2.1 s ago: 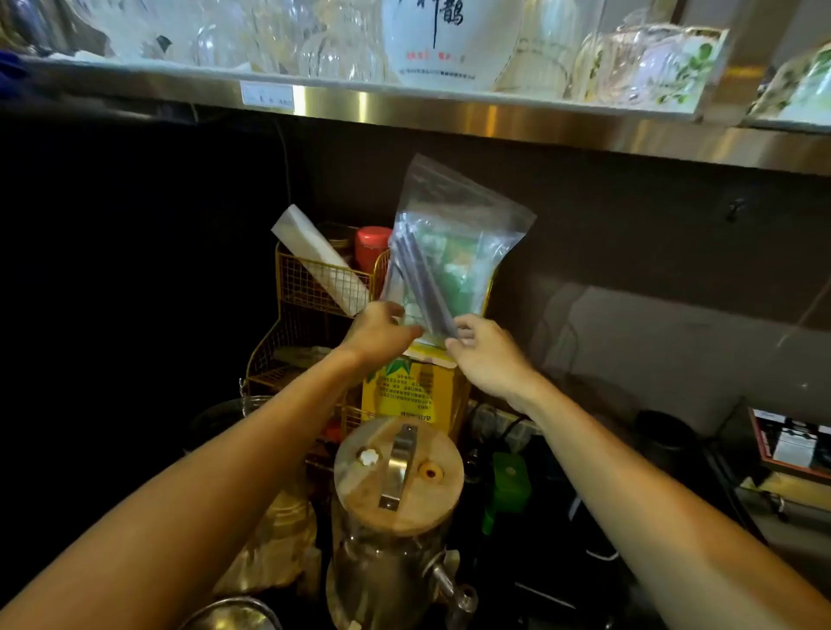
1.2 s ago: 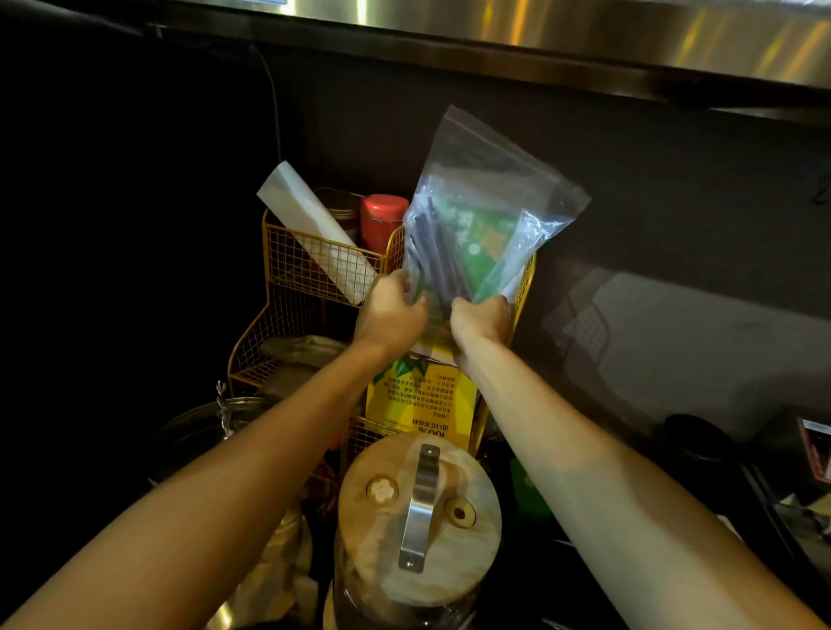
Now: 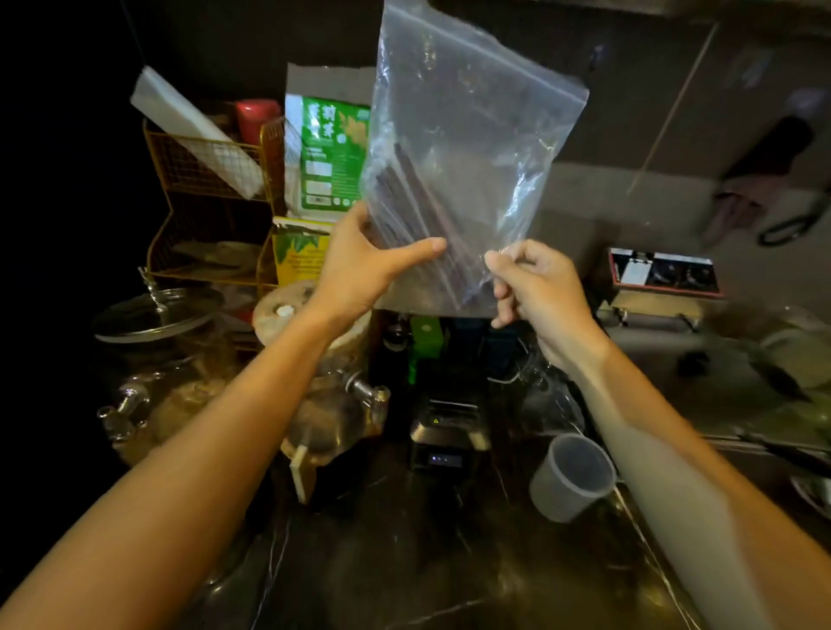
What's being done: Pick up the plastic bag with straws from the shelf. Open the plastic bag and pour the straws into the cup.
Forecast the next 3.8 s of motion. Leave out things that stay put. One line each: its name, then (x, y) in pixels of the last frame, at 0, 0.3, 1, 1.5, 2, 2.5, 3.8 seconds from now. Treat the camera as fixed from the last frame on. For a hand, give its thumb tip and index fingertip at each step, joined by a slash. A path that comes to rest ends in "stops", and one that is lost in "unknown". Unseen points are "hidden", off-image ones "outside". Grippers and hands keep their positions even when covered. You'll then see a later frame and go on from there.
clear plastic zip bag: (461, 162) (546, 291) (526, 524) (552, 547) (550, 554) (541, 561) (545, 498)
bunch of wrapped dark straws: (422, 223) (496, 347) (525, 566) (535, 580) (538, 588) (534, 581) (534, 571)
left hand: (440, 254)/(411, 219) (508, 371)/(492, 327) (494, 541)/(484, 508) (508, 493)/(509, 474) (524, 496)/(535, 489) (542, 501)/(539, 494) (550, 512)/(560, 510)
right hand: (492, 260)/(506, 275) (562, 377)/(575, 379) (572, 566)/(567, 562) (598, 527)/(593, 542) (576, 487)/(559, 500) (557, 492)/(549, 504) (552, 517)/(545, 523)

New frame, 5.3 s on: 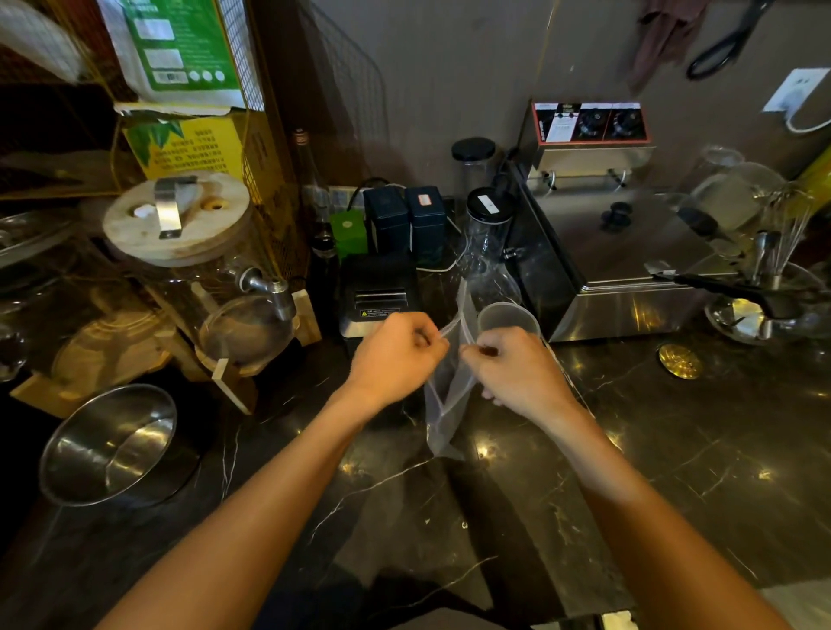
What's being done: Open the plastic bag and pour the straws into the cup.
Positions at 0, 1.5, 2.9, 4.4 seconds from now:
clear plastic zip bag: (451, 370) (444, 372) (511, 378) (605, 269)
bunch of wrapped dark straws: (445, 396) (425, 400) (482, 398) (603, 320)
left hand: (454, 340)/(446, 345) (412, 317)/(415, 320) (469, 308)/(484, 315) (492, 265)/(493, 255)
right hand: (462, 346)/(474, 373) (449, 460)/(467, 428) (598, 401)/(591, 395) (700, 346)/(695, 331)

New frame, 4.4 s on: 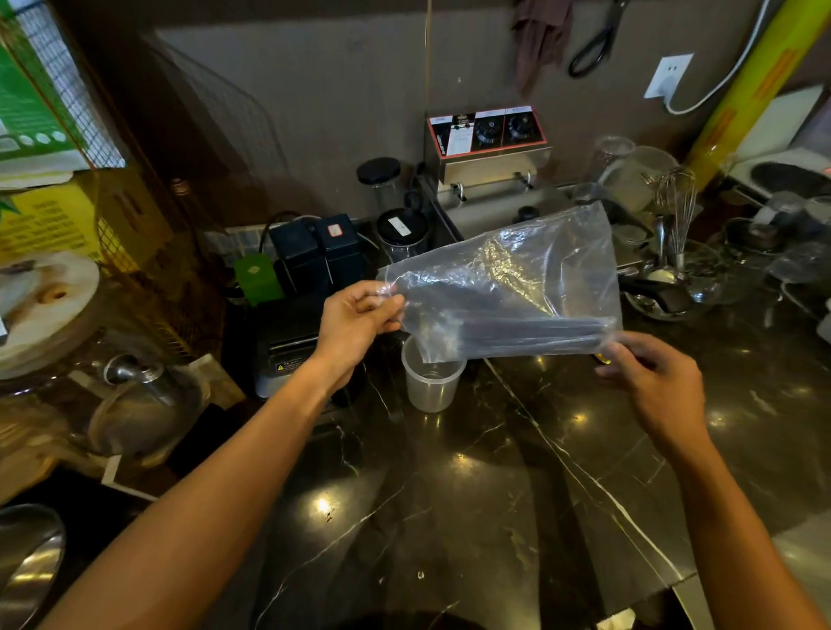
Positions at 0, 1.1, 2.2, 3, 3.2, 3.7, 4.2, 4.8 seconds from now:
clear plastic zip bag: (509, 288) (482, 260) (441, 208) (417, 207) (416, 202) (421, 152) (444, 172) (445, 154)
bunch of wrapped dark straws: (522, 335) (520, 310) (467, 308) (438, 349) stops
left hand: (397, 302)/(398, 291) (388, 330)/(389, 334) (374, 316)/(384, 326) (370, 320)/(381, 328) (373, 318)/(383, 326) (362, 281)/(371, 290) (372, 285)/(377, 294) (373, 284)/(376, 296)
right hand: (612, 351)/(605, 336) (606, 255)/(599, 234) (559, 142)/(545, 134) (520, 134)/(511, 125) (519, 116)/(511, 110) (554, 61)/(547, 54) (597, 99)/(584, 98) (624, 70)/(610, 77)

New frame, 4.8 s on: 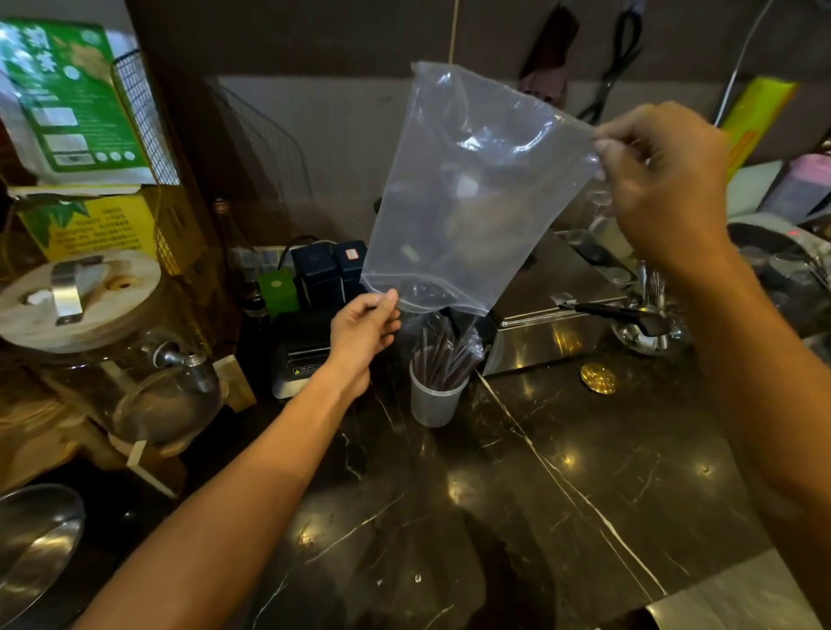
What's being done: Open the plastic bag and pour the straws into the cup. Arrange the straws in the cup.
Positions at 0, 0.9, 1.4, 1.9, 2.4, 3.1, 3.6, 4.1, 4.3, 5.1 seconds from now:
clear plastic zip bag: (470, 188) (486, 315) (509, 454) (567, 436) (561, 423) (566, 415) stops
bunch of wrapped dark straws: (444, 361) (444, 361) (444, 361) (444, 361) (444, 361) (434, 374) (420, 402) stops
translucent plastic cup: (436, 395) (436, 395) (436, 395) (436, 395) (436, 395) (433, 407) (420, 432) stops
left hand: (395, 295)/(397, 304) (388, 336)/(388, 340) (443, 485)/(433, 482) (520, 451)/(511, 450) (465, 413)/(458, 418) (419, 399)/(405, 387) (400, 416)/(378, 395) (410, 385)/(411, 396) (409, 375)/(406, 385) (413, 387)/(410, 385)
right hand: (607, 137)/(597, 141) (615, 289)/(612, 292) (598, 440)/(597, 443) (599, 440)/(597, 441) (589, 411)/(620, 405) (450, 381)/(446, 369) (425, 406)/(428, 376) (410, 381)/(405, 374) (414, 377)/(406, 367) (429, 384)/(422, 367)

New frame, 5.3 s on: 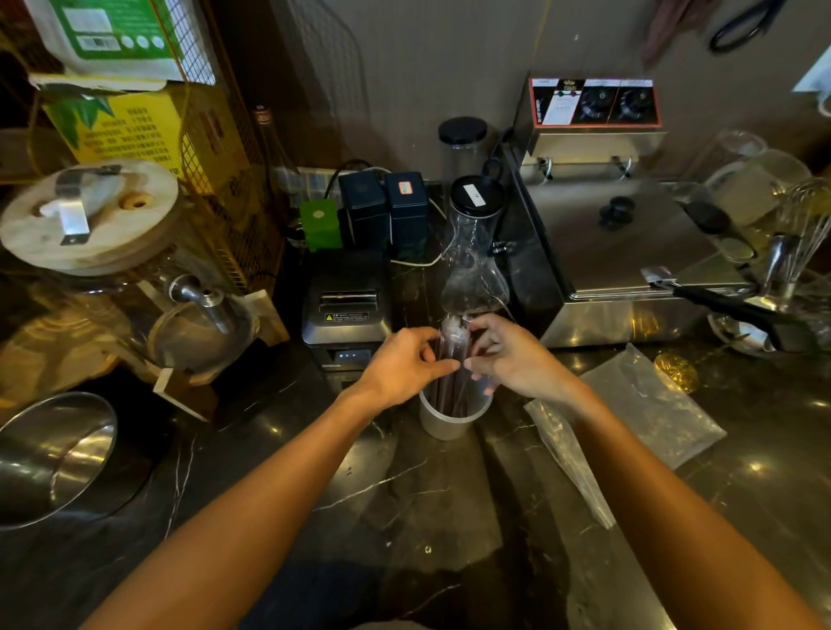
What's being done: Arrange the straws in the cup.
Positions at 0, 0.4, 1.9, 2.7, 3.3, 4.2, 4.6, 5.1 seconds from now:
wrapped dark straw: hidden hidden (484, 373) (467, 324) (458, 302) hidden hidden hidden
left hand: (456, 364)/(452, 347) (451, 352)/(452, 353) (455, 359)/(436, 317) (463, 345)/(479, 301) (466, 300)/(479, 289) (450, 351)/(450, 352) (445, 362)/(446, 358) (444, 362)/(434, 358)
right hand: (467, 363)/(466, 331) (477, 352)/(476, 357) (504, 321)/(499, 325) (513, 281)/(501, 281) (494, 313)/(489, 311) (469, 359)/(476, 372) (470, 361)/(473, 371) (471, 362)/(473, 361)

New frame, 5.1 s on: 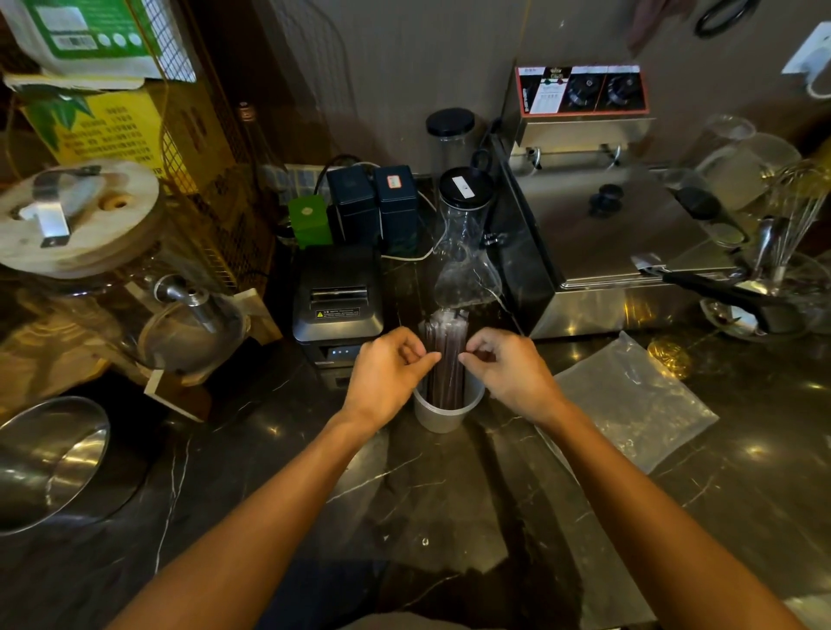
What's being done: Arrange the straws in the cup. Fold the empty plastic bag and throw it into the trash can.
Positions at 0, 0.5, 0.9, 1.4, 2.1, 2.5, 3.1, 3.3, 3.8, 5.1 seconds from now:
clear plastic zip bag: (626, 408) (626, 408) (626, 408) (626, 408) (626, 408) (626, 408) (626, 408) (626, 408) (619, 417) (503, 435)
bunch of wrapped dark straws: (447, 361) (446, 361) (445, 361) (448, 359) (462, 324) (473, 279) (474, 271) stops
translucent plastic cup: (447, 401) (447, 401) (447, 401) (447, 400) (465, 360) (478, 312) stops
left hand: (435, 355)/(425, 352) (427, 337)/(436, 329) (423, 350)/(424, 337) (417, 361)/(420, 359) (438, 337)/(441, 329) (452, 296)/(449, 288) (442, 296)/(438, 307) (484, 348)/(480, 355) (547, 401)/(538, 407) (464, 397)/(468, 427)
right hand: (462, 354)/(464, 353) (460, 337)/(460, 345) (459, 354)/(465, 350) (479, 365)/(479, 382) (498, 334)/(492, 328) (512, 295)/(506, 288) (515, 339)/(521, 329) (530, 397)/(544, 377) (578, 493)/(595, 455) (573, 403)/(547, 407)

